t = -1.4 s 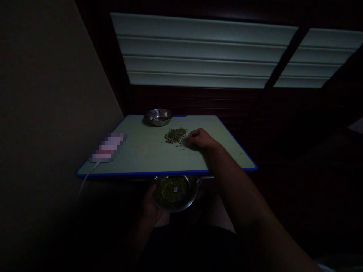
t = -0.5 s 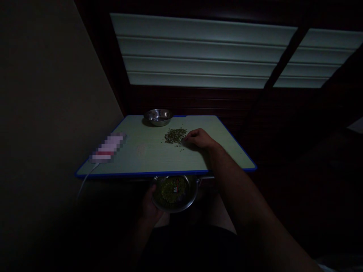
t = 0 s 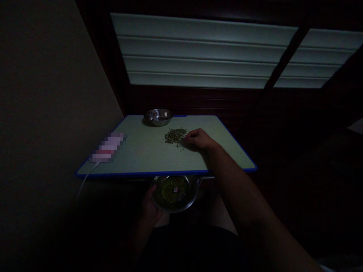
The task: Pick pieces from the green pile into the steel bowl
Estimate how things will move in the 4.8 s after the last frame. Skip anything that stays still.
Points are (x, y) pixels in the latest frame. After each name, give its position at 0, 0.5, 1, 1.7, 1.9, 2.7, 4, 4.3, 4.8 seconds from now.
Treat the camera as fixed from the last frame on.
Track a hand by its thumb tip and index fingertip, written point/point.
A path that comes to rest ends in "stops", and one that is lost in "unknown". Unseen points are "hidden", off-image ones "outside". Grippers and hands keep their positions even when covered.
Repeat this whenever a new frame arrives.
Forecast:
clear plastic scraper: (183, 141) (183, 141) (183, 140) (183, 142) (182, 141) (183, 140) (177, 146) (176, 148) (177, 152)
right hand: (184, 141)/(184, 142) (183, 143)/(182, 143) (183, 140)/(182, 141) (183, 142)/(182, 143) (183, 142)/(182, 143) (183, 139)/(183, 141) (179, 145)/(177, 142) (178, 146)/(175, 144) (178, 151)/(175, 147)

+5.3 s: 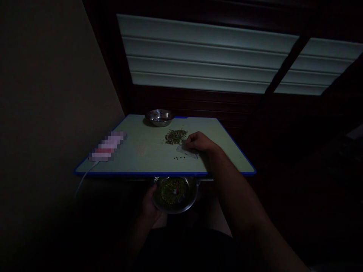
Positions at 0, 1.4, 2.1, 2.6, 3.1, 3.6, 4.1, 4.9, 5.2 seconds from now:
clear plastic scraper: (187, 151) (173, 168) (187, 139) (190, 136) (190, 136) (188, 139) (185, 141) stops
right hand: (185, 148)/(187, 146) (171, 168)/(174, 164) (186, 136)/(188, 133) (192, 136)/(192, 136) (192, 136)/(191, 136) (188, 141)/(187, 140) stops

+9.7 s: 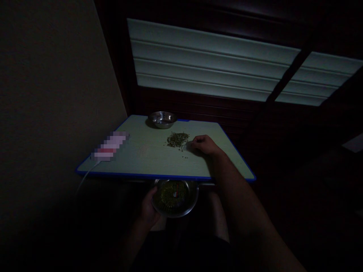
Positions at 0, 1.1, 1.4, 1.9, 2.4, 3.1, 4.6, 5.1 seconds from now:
clear plastic scraper: (190, 146) (186, 147) (186, 147) (186, 147) (186, 149) (185, 154) (178, 168) (176, 172)
right hand: (190, 146)/(193, 147) (188, 148)/(191, 149) (188, 149)/(190, 148) (188, 149)/(189, 148) (189, 149)/(190, 149) (186, 155)/(189, 156) (178, 169)/(185, 168) (176, 172)/(185, 171)

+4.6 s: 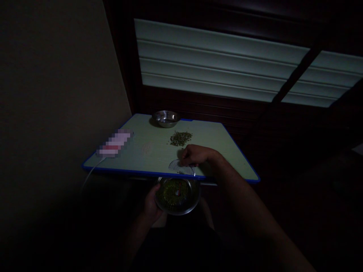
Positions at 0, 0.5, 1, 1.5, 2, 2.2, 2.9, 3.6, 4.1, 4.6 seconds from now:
clear plastic scraper: (181, 167) (179, 170) (196, 138) (192, 142) (189, 143) stops
right hand: (180, 167)/(188, 167) (179, 170)/(187, 170) (197, 137)/(201, 135) (192, 141)/(194, 141) (188, 144)/(189, 143) (189, 144)/(189, 143) (191, 143)/(192, 144) (189, 144)/(189, 144) stops

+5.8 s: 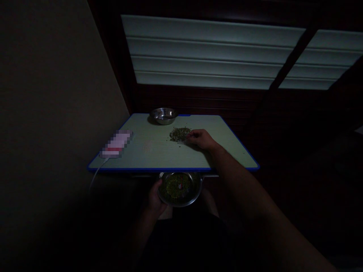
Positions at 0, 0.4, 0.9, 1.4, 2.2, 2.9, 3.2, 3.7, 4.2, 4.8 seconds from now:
clear plastic scraper: (188, 139) (185, 138) (184, 138) (183, 138) (180, 138) (180, 150) (181, 157) (180, 162) (176, 144) (174, 140)
right hand: (187, 140)/(187, 139) (186, 141)/(185, 139) (184, 141)/(183, 138) (184, 140)/(183, 138) (183, 140)/(181, 138) (183, 151)/(186, 149) (183, 158)/(185, 155) (184, 163)/(184, 160) (180, 144)/(183, 145) (178, 142)/(177, 143)

